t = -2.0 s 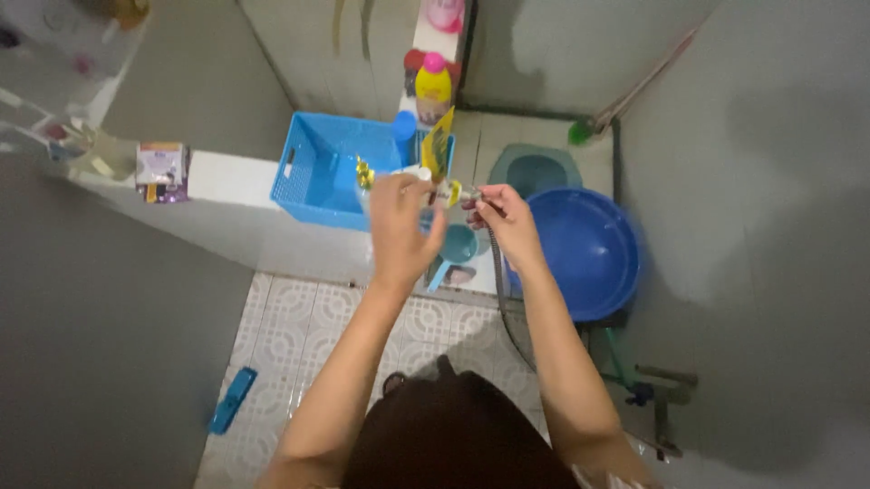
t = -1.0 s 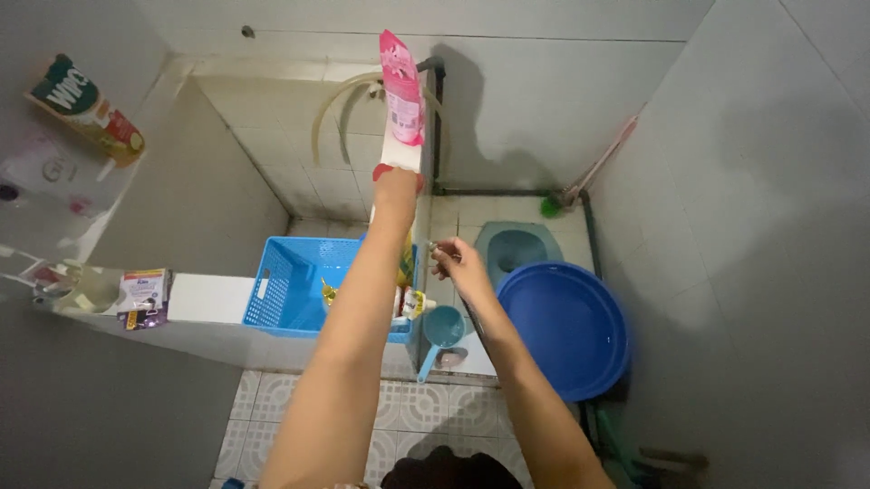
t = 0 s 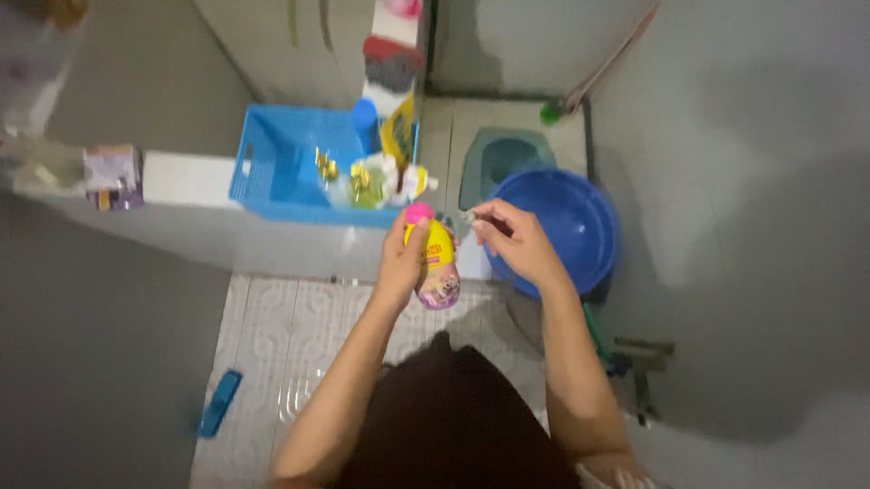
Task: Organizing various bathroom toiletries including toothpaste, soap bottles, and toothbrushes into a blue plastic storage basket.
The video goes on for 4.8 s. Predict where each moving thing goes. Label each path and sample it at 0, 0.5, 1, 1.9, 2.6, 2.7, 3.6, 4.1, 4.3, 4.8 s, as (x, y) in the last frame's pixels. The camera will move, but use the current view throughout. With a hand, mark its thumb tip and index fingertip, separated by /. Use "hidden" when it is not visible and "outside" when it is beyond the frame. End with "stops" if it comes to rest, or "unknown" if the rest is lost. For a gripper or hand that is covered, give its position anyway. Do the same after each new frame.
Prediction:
yellow bottle with pink cap: (432, 255) (401, 252) (376, 259) (370, 267) (376, 278) (376, 279) (343, 246) (348, 267) (356, 262) (361, 264)
metal shower hose: (508, 292) (466, 335) hidden hidden hidden hidden hidden (430, 322) (428, 322) hidden
left hand: (431, 224)/(435, 213) (364, 213)/(401, 217) (363, 237)/(374, 231) (408, 264)/(367, 227) (378, 259)/(362, 229) (371, 243)/(362, 214) (324, 242)/(318, 228) (352, 250)/(352, 246) (342, 245)/(364, 244) (365, 246)/(362, 235)
right hand: (477, 223)/(470, 218) (387, 271)/(410, 233) (390, 252)/(393, 263) (370, 231)/(380, 239) (369, 231)/(355, 229) (360, 237)/(348, 218) (357, 263)/(378, 267) (375, 269)/(357, 222) (365, 266)/(358, 243) (377, 231)/(371, 220)

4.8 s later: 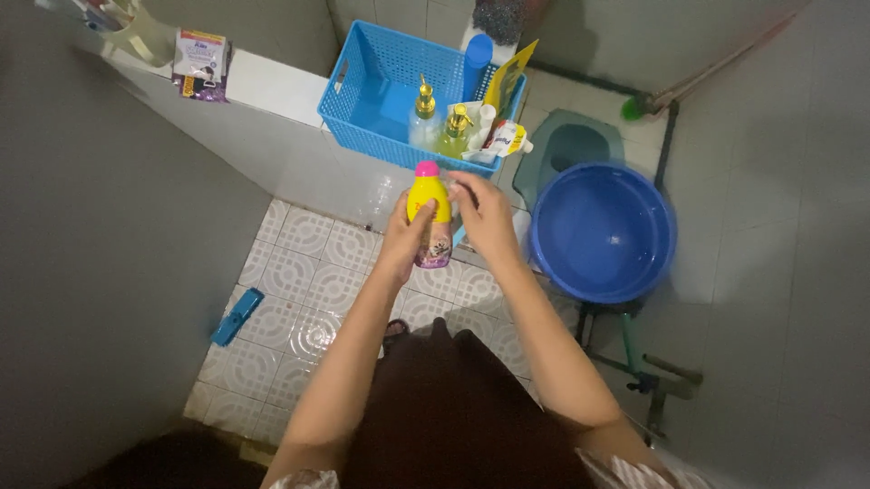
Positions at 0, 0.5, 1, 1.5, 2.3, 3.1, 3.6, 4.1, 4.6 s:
yellow bottle with pink cap: (431, 215) (415, 186) (423, 198) (407, 176) (436, 200) (445, 241) (425, 189) (426, 201) (424, 213)
left hand: (436, 198)/(432, 187) (407, 174)/(400, 170) (420, 186)/(414, 179) (424, 182)/(402, 160) (411, 167)/(428, 168) (431, 199)/(438, 199) (408, 165)/(405, 164) (416, 173)/(439, 191) (402, 190)/(425, 201)
right hand: (454, 185)/(449, 172) (422, 224)/(438, 197) (433, 202)/(441, 215) (427, 183)/(431, 174) (440, 151)/(441, 179) (441, 172)/(437, 172) (422, 193)/(431, 176) (425, 181)/(435, 142) (425, 203)/(428, 169)

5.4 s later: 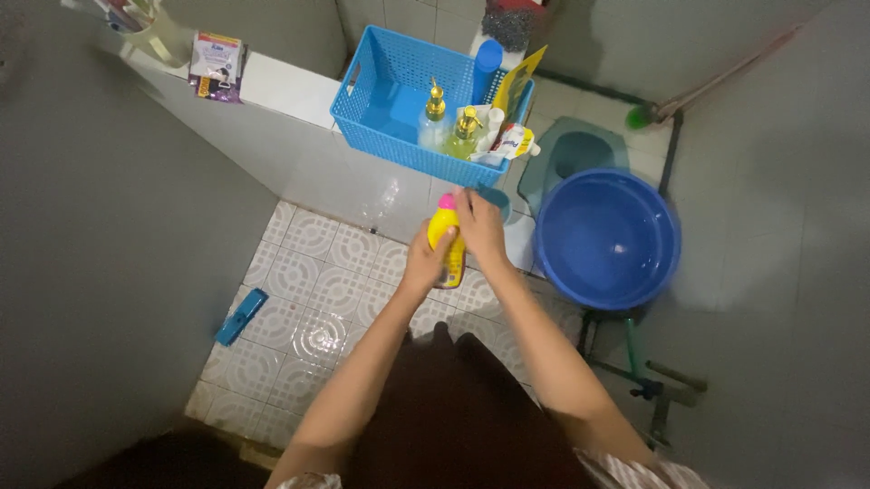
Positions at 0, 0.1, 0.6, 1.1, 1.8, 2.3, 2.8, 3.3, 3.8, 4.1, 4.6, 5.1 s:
yellow bottle with pink cap: (447, 240) (442, 232) (428, 210) (418, 120) (455, 5) (458, 72) (462, 88) stops
metal shower hose: hidden hidden hidden hidden hidden hidden (518, 258) (499, 271) (475, 267) (443, 254) (373, 180) (335, 150)
left hand: (453, 225)/(448, 224) (428, 211)/(430, 212) (436, 206)/(427, 204) (437, 133)/(406, 103) (473, 14)/(447, 2) (470, 81)/(448, 71) (468, 93)/(448, 102) (464, 27)/(444, 65) (398, 31)/(444, 78) (379, 109)/(384, 106) (345, 157)/(354, 150) (260, 121)/(256, 112)
right hand: (459, 188)/(455, 203) (439, 202)/(443, 200) (447, 208)/(448, 223) (443, 132)/(446, 120) (472, 50)/(476, 8) (497, 110)/(508, 74) (466, 172)/(465, 174) (435, 199)/(435, 198) (430, 207)/(429, 181) (405, 201)/(407, 177) (360, 171)/(355, 163) (315, 145)/(318, 146)

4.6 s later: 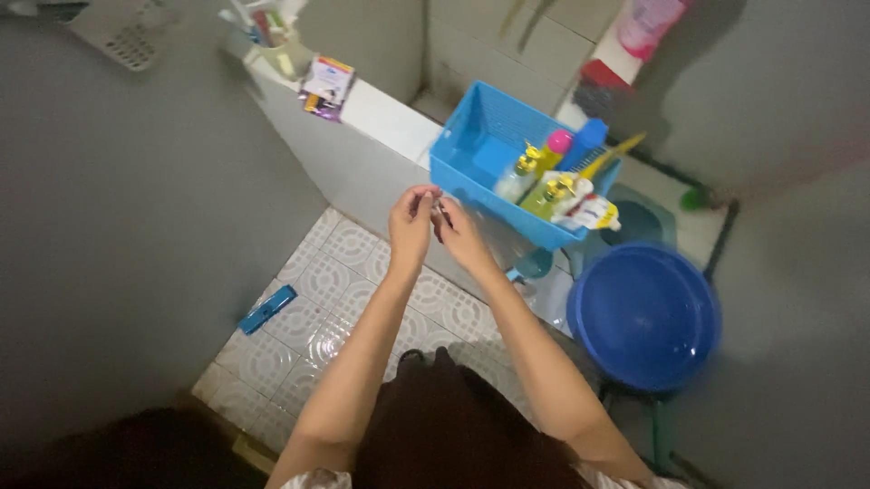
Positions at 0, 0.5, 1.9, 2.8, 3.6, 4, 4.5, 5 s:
metal shower hose: (444, 217) (412, 181) (460, 220) (465, 242) (473, 248) (467, 234) (465, 234) (473, 233)
pale yellow-green plastic mug: (285, 54) (285, 54) (404, 128) (416, 128) (423, 126) stops
bunch of toothbrushes: (262, 24) (262, 24) (393, 101) (407, 107) (409, 107) (413, 103) (420, 103) (406, 74)
left hand: (428, 194)/(438, 189) (353, 144)/(351, 135) (390, 160)/(394, 164) (417, 149)/(395, 130) (436, 139)/(373, 78) (427, 122)/(424, 96) (438, 121)/(423, 97) (419, 70)/(423, 77)
right hand: (435, 207)/(430, 198) (396, 174)/(397, 174) (443, 211)/(443, 208) (450, 233)/(446, 228) (459, 242)/(451, 237) (451, 225)/(443, 224) stops

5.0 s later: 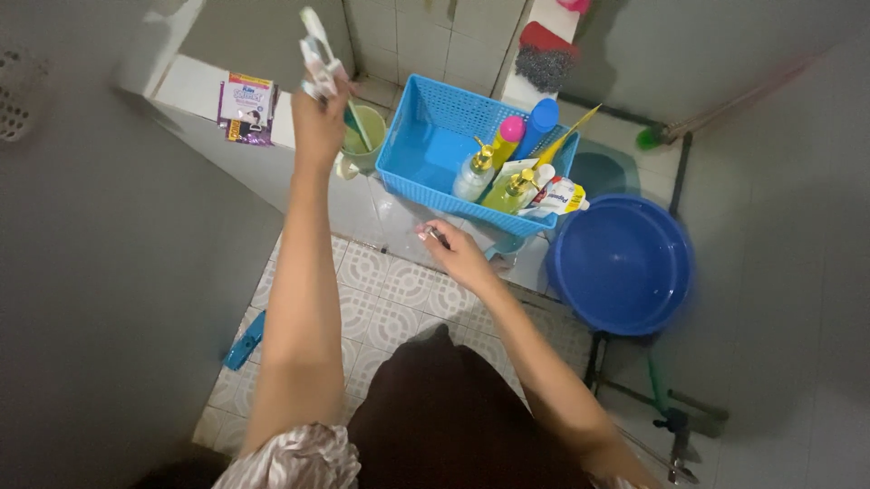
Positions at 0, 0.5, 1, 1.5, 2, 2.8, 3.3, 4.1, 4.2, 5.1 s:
metal shower hose: (440, 238) (442, 237) (441, 244) (442, 246) (448, 248) (532, 361) (557, 369) (513, 331) (528, 334) (519, 352)
pale yellow-green plastic mug: (359, 136) (359, 136) (359, 136) (359, 136) (359, 136) (424, 281) (477, 284) (489, 268) (492, 274) (457, 271)
bunch of toothbrushes: (329, 82) (254, 96) (335, 149) (283, 143) (324, 186) (383, 302) (435, 306) (460, 281) (459, 282) (447, 278)
left hand: (343, 75)/(349, 80) (274, 82)/(241, 54) (357, 155)/(341, 140) (293, 128)/(286, 123) (344, 169)/(329, 162) (402, 295)/(395, 296) (455, 297)/(446, 301) (473, 281)/(472, 276) (475, 281)/(472, 278) (454, 286)/(450, 263)
right hand: (423, 233)/(414, 232) (425, 233)/(415, 230) (424, 238)/(420, 234) (425, 244)/(426, 235) (431, 244)/(429, 236) (455, 279)/(447, 266) (490, 279)/(481, 276) (451, 272)/(457, 263) (455, 277)/(458, 270) (468, 250)/(457, 258)

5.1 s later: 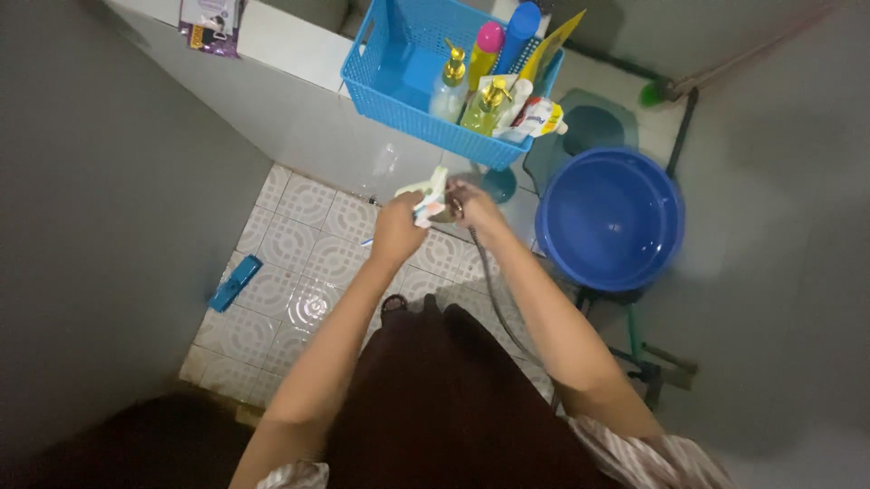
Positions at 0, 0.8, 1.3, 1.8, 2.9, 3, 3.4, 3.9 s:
metal shower hose: (491, 292) (493, 289) (480, 284) (503, 278) (489, 284) (509, 297) (489, 282) hidden
pale yellow-green plastic mug: (427, 200) (435, 202) (411, 198) (442, 198) (461, 216) (463, 223) (467, 216) (451, 224)
bunch of toothbrushes: (419, 211) (435, 232) (416, 222) (415, 204) (434, 209) (436, 213) (447, 213) (427, 215)
left hand: (425, 219)/(424, 196) (439, 234)/(443, 222) (415, 226)/(420, 214) (427, 213)/(425, 195) (454, 216)/(448, 201) (459, 219)/(452, 211) (452, 220)/(461, 208) (447, 209)/(434, 212)
right hand: (444, 187)/(433, 194) (441, 200)/(446, 201) (456, 208)/(457, 196) (461, 206)/(468, 198) (413, 207)/(446, 197) (440, 232)/(438, 217) (431, 233)/(428, 216) (458, 203)/(447, 204)

